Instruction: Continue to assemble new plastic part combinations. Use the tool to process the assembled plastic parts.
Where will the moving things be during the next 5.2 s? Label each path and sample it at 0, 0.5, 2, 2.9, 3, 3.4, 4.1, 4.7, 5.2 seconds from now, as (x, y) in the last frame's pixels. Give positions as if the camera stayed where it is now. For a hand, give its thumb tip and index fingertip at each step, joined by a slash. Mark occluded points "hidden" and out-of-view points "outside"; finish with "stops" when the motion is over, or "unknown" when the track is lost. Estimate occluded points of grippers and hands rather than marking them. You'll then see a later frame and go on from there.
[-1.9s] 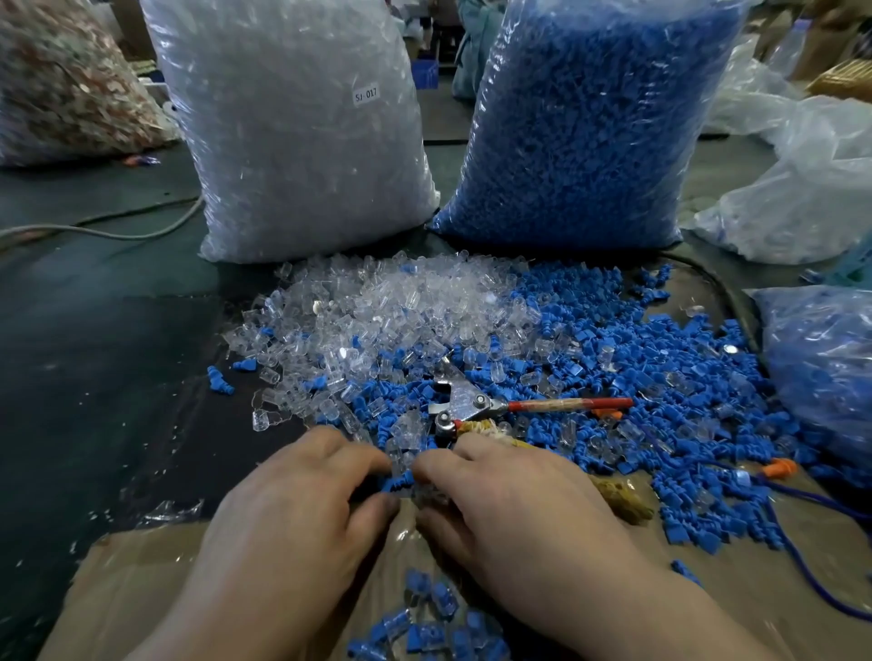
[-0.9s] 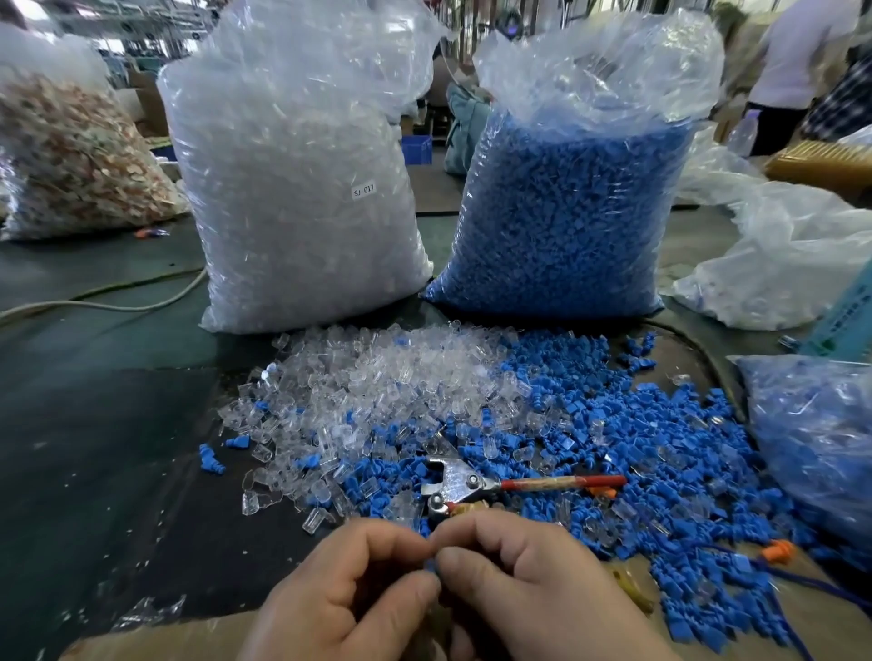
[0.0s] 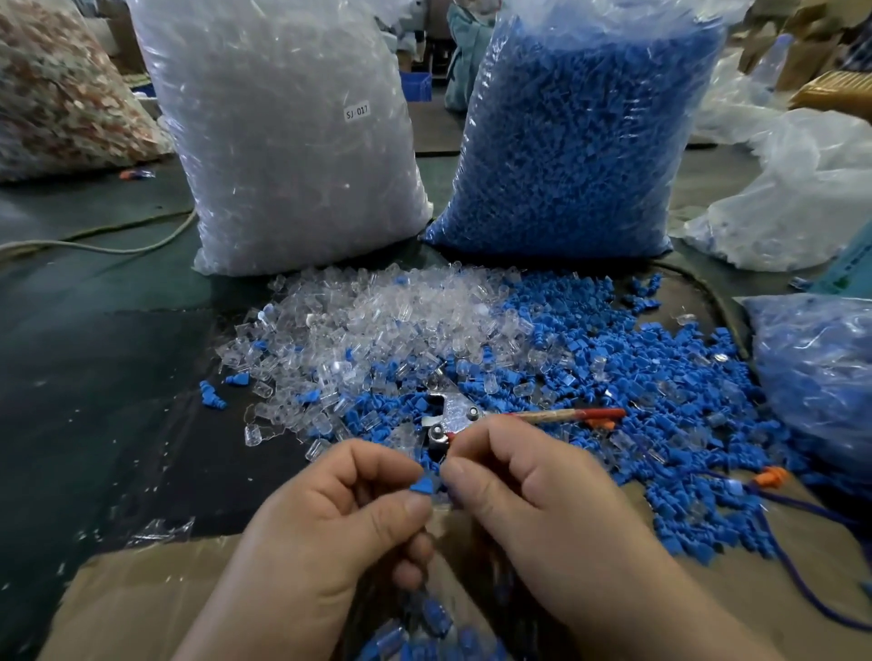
pliers with red and yellow handles: (480, 421) (492, 438) (461, 463) (505, 414) (501, 418) (509, 419) stops
small blue and clear plastic part: (425, 487) (369, 448) (370, 444) (406, 492) (407, 485) (432, 482) (429, 556) (449, 577) (449, 577)
left hand: (462, 564)/(426, 496) (367, 471)/(367, 455) (366, 465)/(367, 441) (394, 496)/(401, 483) (398, 489)/(402, 476) (416, 464)/(423, 465) (434, 561)/(431, 533) (437, 527)/(435, 481) (449, 542)/(442, 525)
right hand: (445, 463)/(451, 469) (501, 453)/(498, 399) (489, 518)/(463, 419) (505, 443)/(523, 379) (485, 441)/(497, 401) (447, 482)/(456, 499) (482, 477)/(480, 449) (487, 474)/(490, 475) (430, 523)/(428, 496)

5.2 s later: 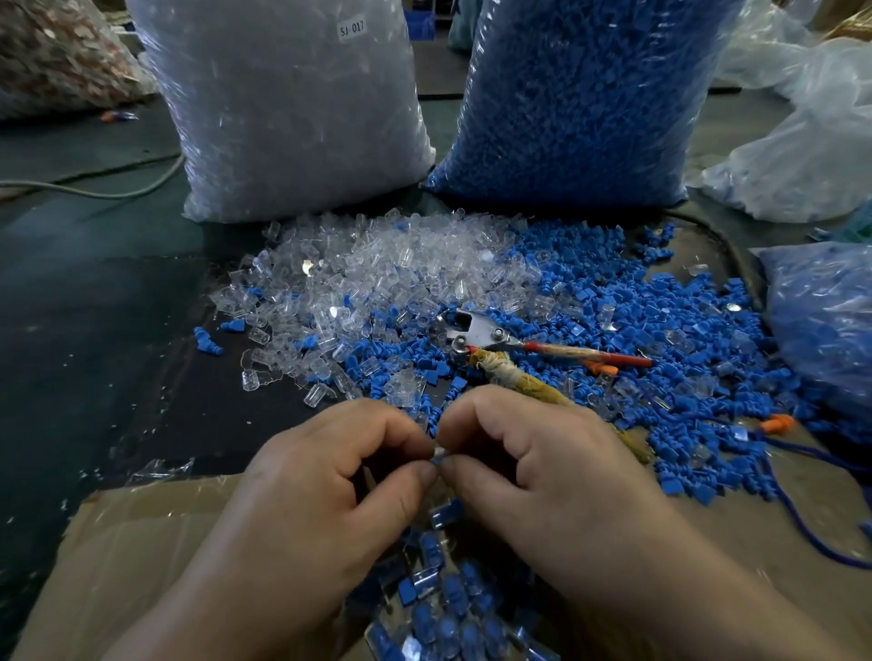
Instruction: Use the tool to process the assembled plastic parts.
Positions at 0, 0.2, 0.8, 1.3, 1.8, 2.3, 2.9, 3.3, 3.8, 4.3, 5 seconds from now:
small clear plastic cap: hidden hidden hidden (423, 431) (378, 408) (375, 395) (408, 402) (415, 404) (422, 421) (408, 418) (391, 415)
small blue plastic plug: hidden hidden hidden hidden hidden hidden (439, 401) (439, 399) (426, 409) (410, 406) (390, 402)
left hand: (447, 481)/(441, 465) (417, 475)/(430, 462) (430, 492)/(435, 481) (420, 447)/(423, 418) (386, 413)/(393, 405) (362, 395)/(371, 374) (414, 434)/(407, 384) (435, 435)/(413, 392) (451, 432)/(425, 407) (434, 465)/(426, 410) (393, 430)/(386, 409)
right hand: (428, 463)/(426, 435) (438, 455)/(430, 453) (457, 520)/(456, 532) (443, 430)/(429, 408) (458, 401)/(458, 400) (488, 377)/(480, 367) (451, 408)/(436, 391) (452, 398)/(441, 400) (429, 422)/(421, 422) (418, 438)/(406, 426) (510, 387)/(524, 332)

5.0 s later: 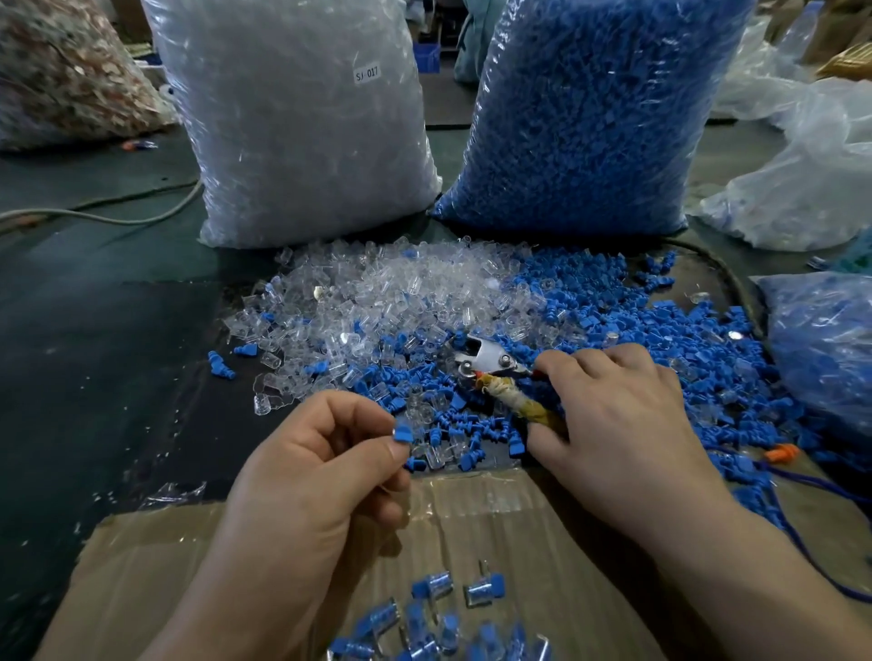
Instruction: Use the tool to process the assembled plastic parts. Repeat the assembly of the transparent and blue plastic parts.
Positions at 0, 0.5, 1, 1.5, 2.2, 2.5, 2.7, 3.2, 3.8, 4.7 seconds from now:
pliers with red and yellow handles: (512, 386) (471, 430) (474, 440) (494, 405) (485, 389) stops
small clear plastic cap: (403, 443) (376, 425) (381, 429) (396, 446) (436, 451) hidden hidden hidden hidden hidden
small blue plastic plug: (403, 431) (376, 414) (380, 418) (397, 435) (443, 447) (449, 458) (466, 500) hidden hidden hidden
left hand: (406, 458)/(399, 437) (372, 438)/(372, 411) (383, 441)/(379, 417) (387, 445)/(393, 432) (418, 450)/(433, 445) (444, 468)/(440, 472) (477, 511)/(473, 484) (458, 506)/(440, 493) (401, 460)/(394, 453) (404, 439)/(387, 422)
right hand: (517, 415)/(531, 360) (500, 475)/(478, 394) (492, 482)/(474, 412) (502, 438)/(517, 367) (457, 448)/(462, 458) (441, 451)/(457, 487) (469, 471)/(484, 528) (427, 470)/(452, 425) (480, 448)/(481, 458) (447, 449)/(460, 446)

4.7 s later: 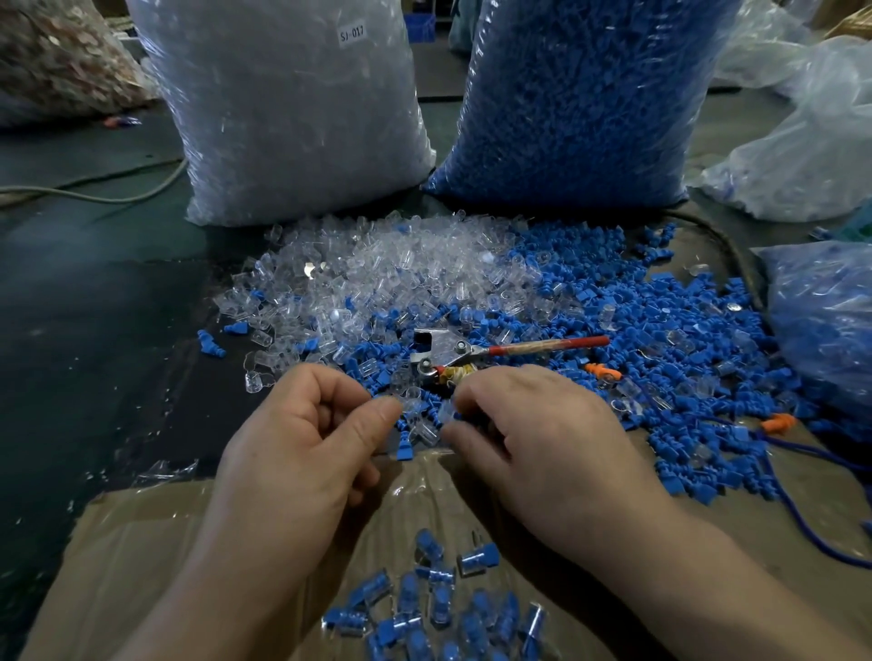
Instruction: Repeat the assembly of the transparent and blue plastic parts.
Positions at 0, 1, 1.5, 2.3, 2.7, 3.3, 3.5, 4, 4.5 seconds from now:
pliers with red and yellow handles: (476, 360) (476, 360) (476, 360) (476, 360) (477, 371) (475, 332) (456, 376) (457, 403) (459, 407)
small blue and clear plastic part: hidden (422, 425) (437, 422) (415, 422) (405, 422) (370, 389) (353, 396) (356, 384) (357, 385)
left hand: (391, 410)/(376, 395) (413, 427)/(414, 401) (445, 451)/(440, 418) (422, 443)/(427, 417) (406, 437)/(396, 411) (369, 407)/(369, 389) (347, 397)/(347, 375) (347, 409)/(353, 375) (354, 400)/(355, 373)
right hand: (436, 421)/(451, 418) (444, 435)/(429, 408) (438, 428)/(423, 397) (425, 446)/(413, 428) (488, 401)/(505, 310) (500, 369)/(503, 320) (484, 416)/(479, 348) (475, 444)/(463, 362) (468, 448)/(467, 399)

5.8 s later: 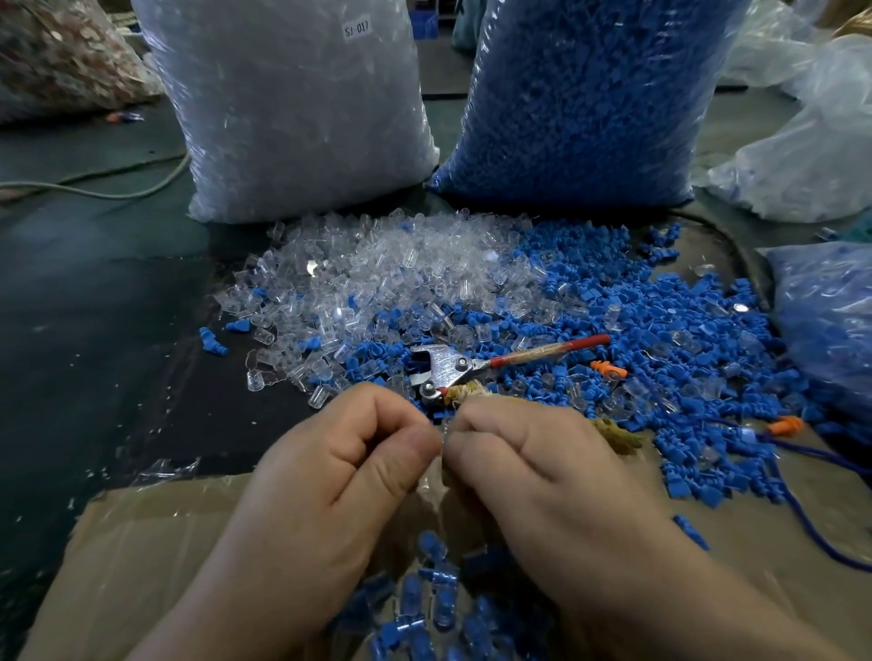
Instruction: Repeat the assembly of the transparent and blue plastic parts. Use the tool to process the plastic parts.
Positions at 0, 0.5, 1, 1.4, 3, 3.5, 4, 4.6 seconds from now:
large handful of assembled blue and clear parts: (436, 609) (436, 609) (425, 653) (415, 647) hidden hidden outside outside
small handful of assembled blue and clear parts: hidden hidden hidden hidden hidden hidden (386, 600) outside
left hand: (445, 429)/(435, 442) (441, 525)/(437, 538) (399, 441)/(415, 480) (395, 434)/(410, 469) unknown
right hand: (440, 443)/(467, 481) (431, 492)/(427, 493) outside/(399, 585) outside/(386, 561) unknown

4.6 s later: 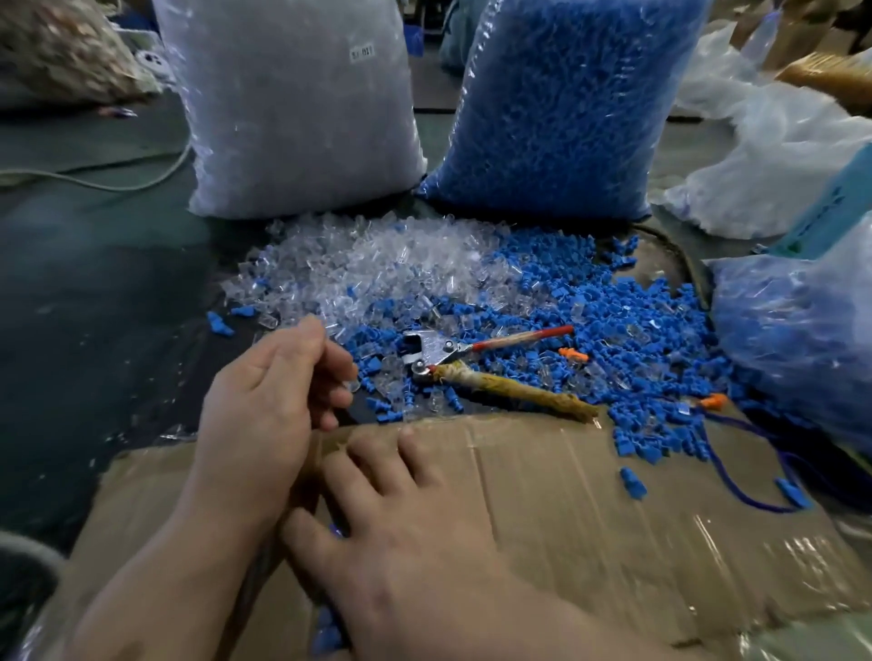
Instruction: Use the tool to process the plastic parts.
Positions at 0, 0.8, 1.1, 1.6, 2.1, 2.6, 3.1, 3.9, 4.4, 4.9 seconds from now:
small handful of assembled blue and clear parts: (330, 586) (399, 516) hidden hidden hidden hidden hidden hidden hidden hidden
heap of loose clear plastic caps: (371, 270) (371, 270) (371, 270) (371, 270) (371, 270) (371, 270) (371, 270) (363, 258) (331, 268) (345, 297)
left hand: (310, 318)/(349, 362) (352, 346)/(382, 390) unknown
right hand: (291, 538)/(302, 470) (368, 507)/(391, 503) unknown

